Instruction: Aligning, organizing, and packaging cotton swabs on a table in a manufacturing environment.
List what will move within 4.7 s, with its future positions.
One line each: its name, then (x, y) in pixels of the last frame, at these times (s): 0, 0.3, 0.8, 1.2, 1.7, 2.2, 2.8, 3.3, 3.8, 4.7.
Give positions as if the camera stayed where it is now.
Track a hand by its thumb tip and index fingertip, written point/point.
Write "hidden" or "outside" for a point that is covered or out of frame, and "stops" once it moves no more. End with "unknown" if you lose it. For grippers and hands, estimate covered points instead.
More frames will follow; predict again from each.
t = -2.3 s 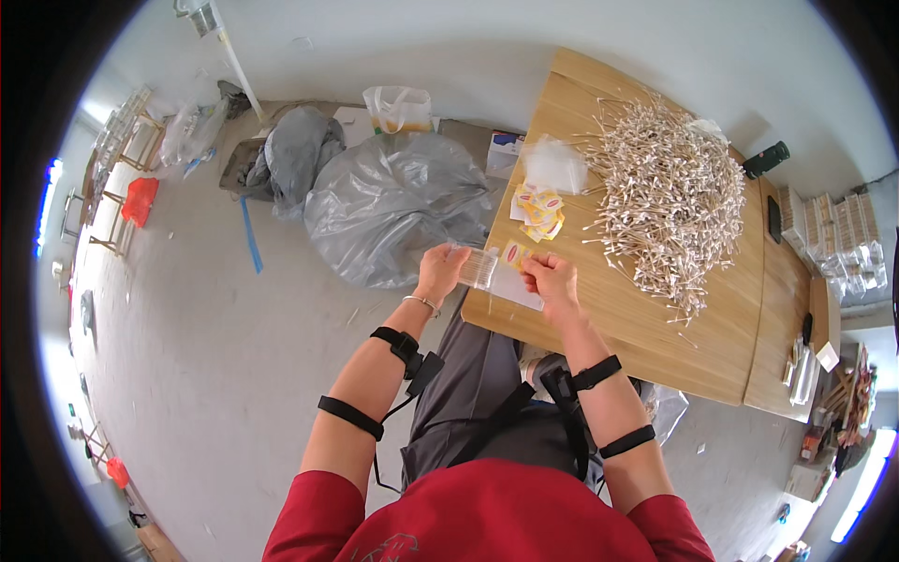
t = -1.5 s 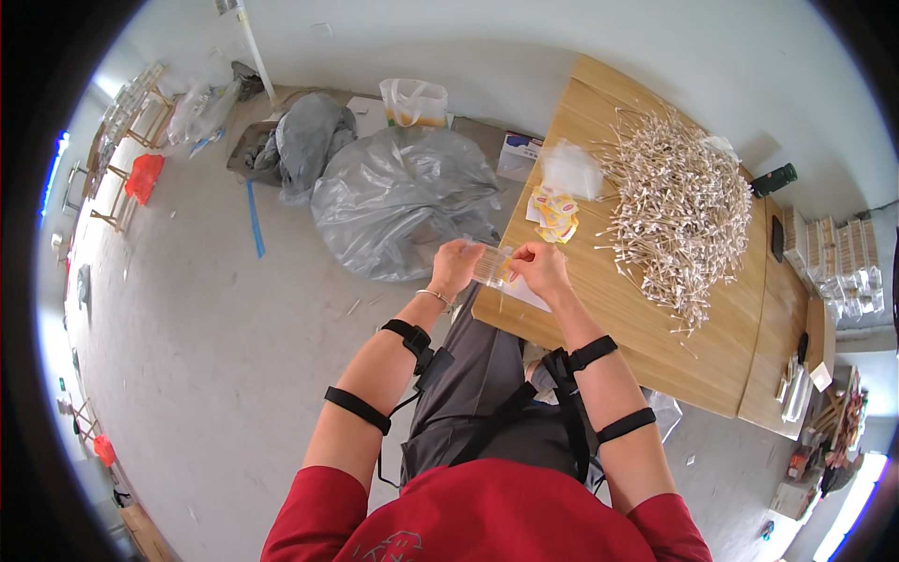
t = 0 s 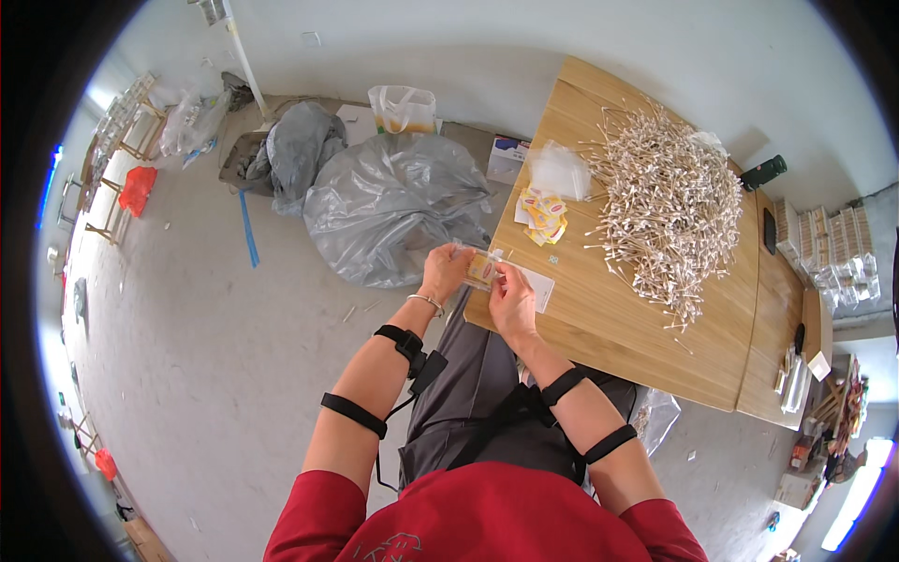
left hand: (471, 250)/(469, 260) (467, 252)/(465, 262) (446, 238)/(432, 228) (557, 309)/(565, 283) (559, 306)/(563, 285) (553, 298)/(564, 277) (561, 309)/(563, 307) (564, 312)/(565, 309) (568, 314)/(568, 310) (566, 311)/(573, 299)
right hand: (497, 279)/(498, 264) (491, 287)/(487, 264) (650, 291)/(676, 288) (626, 305)/(639, 299) (594, 298)/(601, 271) (604, 303)/(613, 282) (609, 302)/(622, 288) (608, 304)/(615, 287) (629, 300)/(637, 283) (626, 308)/(628, 288)

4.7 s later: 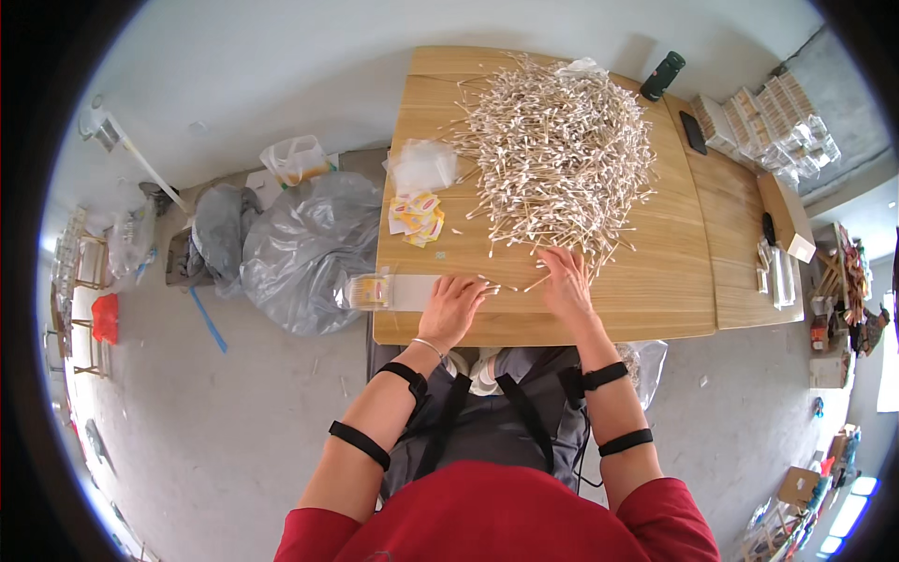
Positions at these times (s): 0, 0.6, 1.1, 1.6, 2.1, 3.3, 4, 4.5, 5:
left hand: (483, 298)/(484, 284) (480, 297)/(480, 274) (484, 300)/(486, 283) (482, 298)/(485, 287) (482, 299)/(484, 281) (470, 265)/(467, 261) (476, 273)/(480, 261) (501, 250)/(497, 233) (471, 230)/(472, 217)
right hand: (549, 272)/(543, 251) (495, 277)/(493, 272) (532, 252)/(529, 242) (521, 267)/(518, 262) (505, 276)/(504, 271) (495, 300)/(494, 288) (496, 297)/(505, 275) stops

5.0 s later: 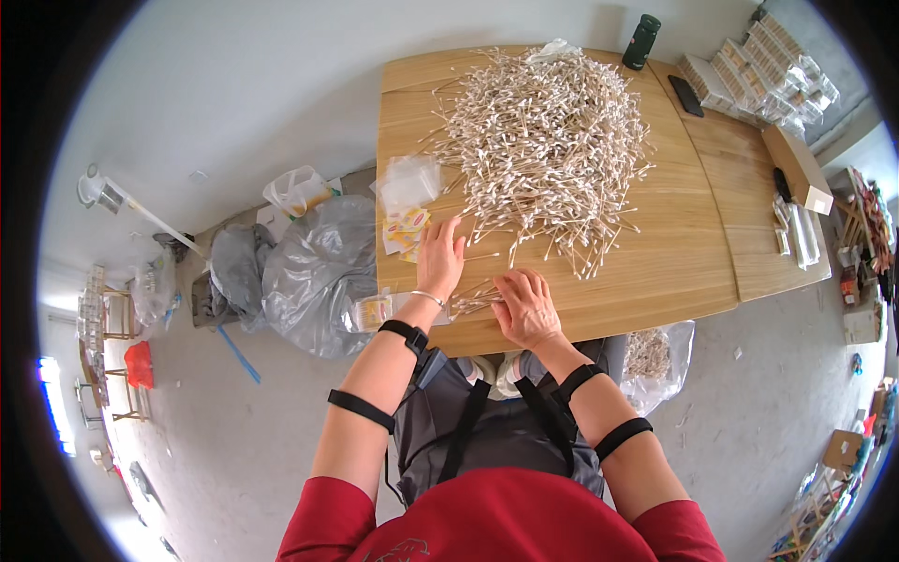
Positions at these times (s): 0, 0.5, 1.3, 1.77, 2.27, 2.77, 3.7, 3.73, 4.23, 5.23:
small bunch of cotton swabs: (475, 298) (486, 293) (476, 298) (463, 299) (463, 300) (464, 298) (482, 288) (483, 288) (493, 289) (462, 292)
left hand: (463, 238)/(463, 225) (487, 308)/(480, 276) (469, 312)/(459, 281) (443, 306)/(439, 303) (437, 306)/(431, 304) (423, 309)/(421, 307) (466, 296)/(464, 281) (471, 300)/(469, 277) (497, 320)/(482, 272) (441, 296)/(429, 272)
right hand: (499, 305)/(499, 279) (503, 303)/(504, 277) (498, 307)/(494, 267) (484, 308)/(479, 281) (483, 306)/(479, 279) (483, 307)/(480, 280) (494, 308)/(502, 264) (494, 308)/(502, 264) (504, 298)/(510, 261) (460, 320)/(476, 267)

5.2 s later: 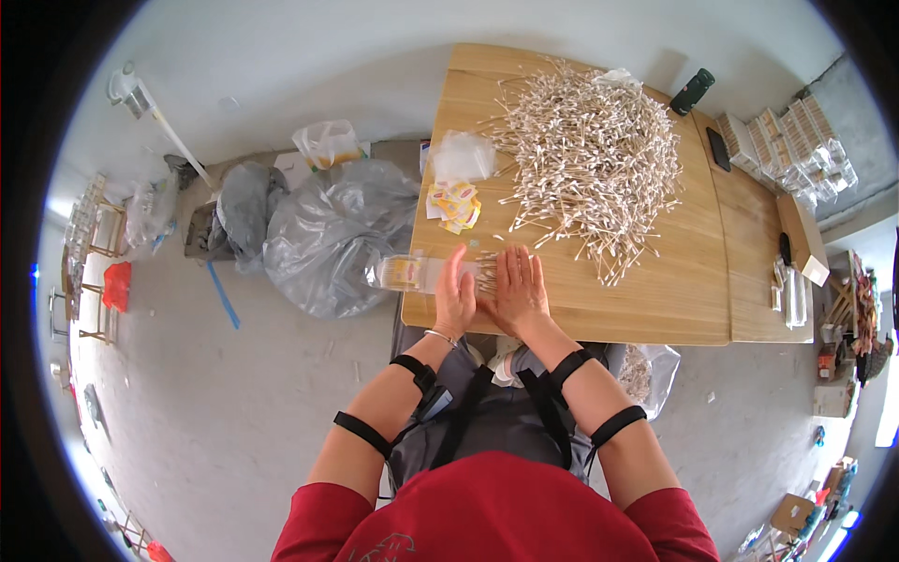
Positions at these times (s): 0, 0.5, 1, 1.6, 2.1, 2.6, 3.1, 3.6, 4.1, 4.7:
small bunch of cotton swabs: (487, 274) (488, 277) (506, 281) (504, 283) (493, 283) (483, 280) (498, 282) (501, 283) (491, 281) (504, 282)
left hand: (468, 272)/(461, 248) (467, 268)/(459, 245) (486, 257)/(482, 236) (493, 260)/(504, 246) unknown
right hand: (477, 301)/(504, 254) (483, 308)/(500, 259) (518, 284)/(540, 252) (518, 286)/(522, 258) (509, 277)/(521, 242) (476, 308)/(493, 262) (504, 258)/(506, 251) (524, 263)/(521, 258) (501, 277)/(499, 273) (519, 269)/(519, 265)

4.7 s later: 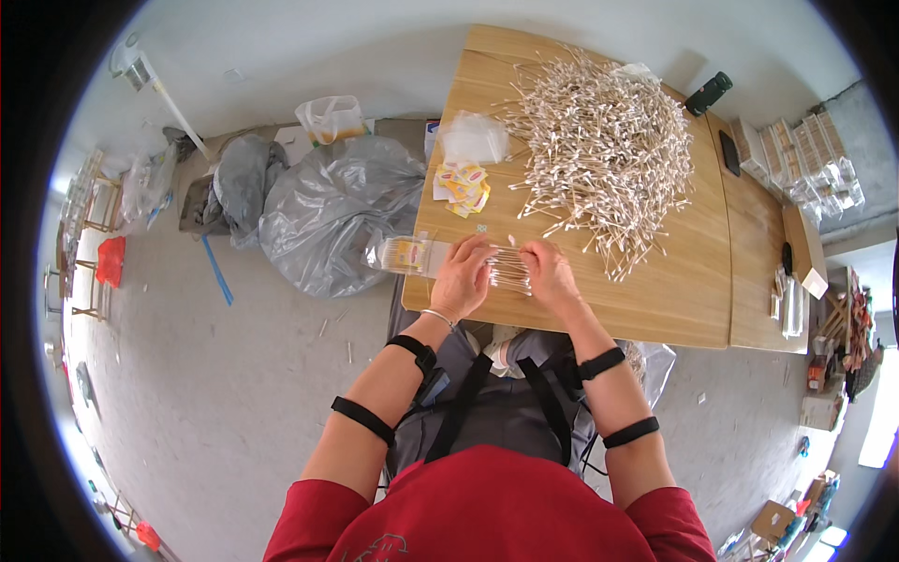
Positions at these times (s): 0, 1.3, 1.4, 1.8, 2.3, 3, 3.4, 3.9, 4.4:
single cotton swab: (511, 249) (606, 291) (642, 333) hidden hidden hidden hidden hidden hidden
single cotton swab: hidden hidden hidden hidden hidden (518, 264) (644, 344) hidden hidden
right hand: (525, 257)/(524, 254) (613, 303)/(617, 303) (645, 344)/(649, 345) (633, 333)/(636, 332) (515, 281)/(514, 281) (530, 275)/(531, 271) (648, 354)/(649, 346) (516, 304)/(527, 263) (509, 260)/(508, 256)

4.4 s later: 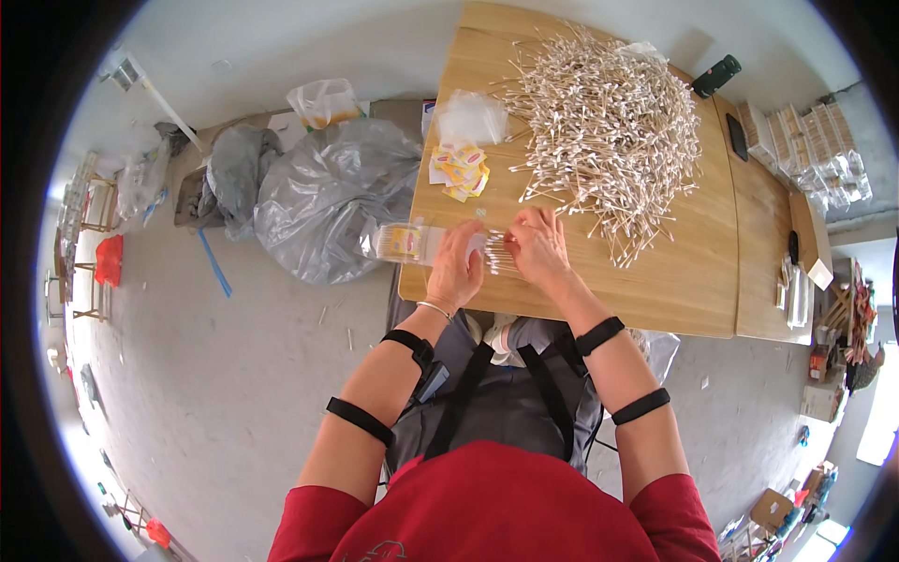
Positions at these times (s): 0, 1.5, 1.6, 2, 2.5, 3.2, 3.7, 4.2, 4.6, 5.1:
single cotton swab: hidden hidden hidden hidden (511, 230) (489, 270) (527, 255) hidden hidden hidden
left hand: (474, 252)/(479, 223) (492, 260)/(481, 217) (491, 259)/(482, 218) (488, 258)/(482, 218) (486, 248)/(483, 220) (473, 263)/(475, 265) (290, 340)/(274, 329) (331, 299)/(330, 285) (417, 270)/(419, 252) (473, 229)/(465, 205)
right hand: (513, 245)/(513, 241) (531, 250)/(514, 235) (529, 247)/(514, 232) (521, 236)/(521, 228) (526, 234)/(527, 231) (490, 285)/(487, 290) (531, 261)/(534, 261) (528, 254)/(534, 225) (522, 277)/(534, 236) (502, 260)/(527, 215)

